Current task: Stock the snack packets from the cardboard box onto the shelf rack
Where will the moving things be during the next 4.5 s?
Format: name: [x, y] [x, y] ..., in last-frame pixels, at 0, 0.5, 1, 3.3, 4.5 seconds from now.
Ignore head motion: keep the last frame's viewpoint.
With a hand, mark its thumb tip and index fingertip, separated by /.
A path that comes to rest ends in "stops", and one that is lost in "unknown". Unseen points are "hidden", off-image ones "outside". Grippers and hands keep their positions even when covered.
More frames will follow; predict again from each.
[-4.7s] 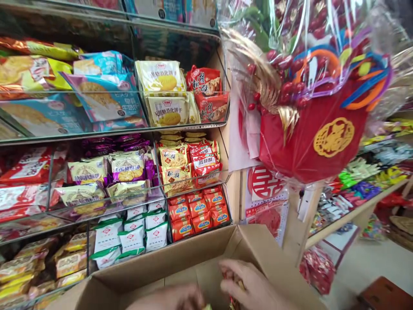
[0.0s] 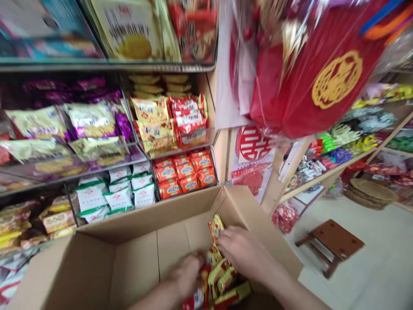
red walnut cookie packet: [197, 295] [200, 220] [180, 203] hidden [201, 239]
small stack of yellow cookie packets: hidden hidden hidden [198, 261] [186, 203]
left hand: [203, 276]/[205, 266] [201, 211]/[196, 216] [188, 204]/[194, 200] [199, 231]/[197, 238] [179, 201]/[185, 193]
right hand: [220, 242]/[221, 248] [201, 221]/[201, 220] [196, 197]/[193, 198] [204, 222]/[202, 228] [198, 201]/[203, 185]

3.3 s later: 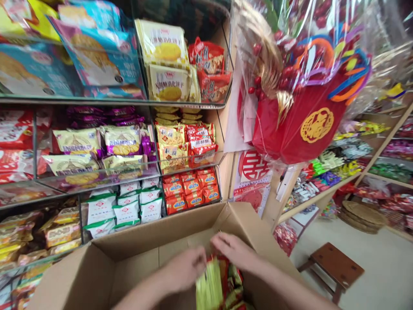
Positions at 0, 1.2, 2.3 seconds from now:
small stack of yellow cookie packets: [210, 282] [201, 221] [183, 205]
left hand: [210, 250]/[208, 258] [196, 218]/[198, 211] [181, 214]/[170, 207]
right hand: [214, 241]/[211, 249] [213, 219]/[214, 204] [201, 214]/[204, 206]

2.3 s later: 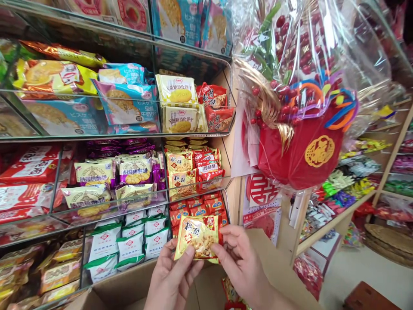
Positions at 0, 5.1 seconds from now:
right hand: [217, 248]/[219, 238] outside

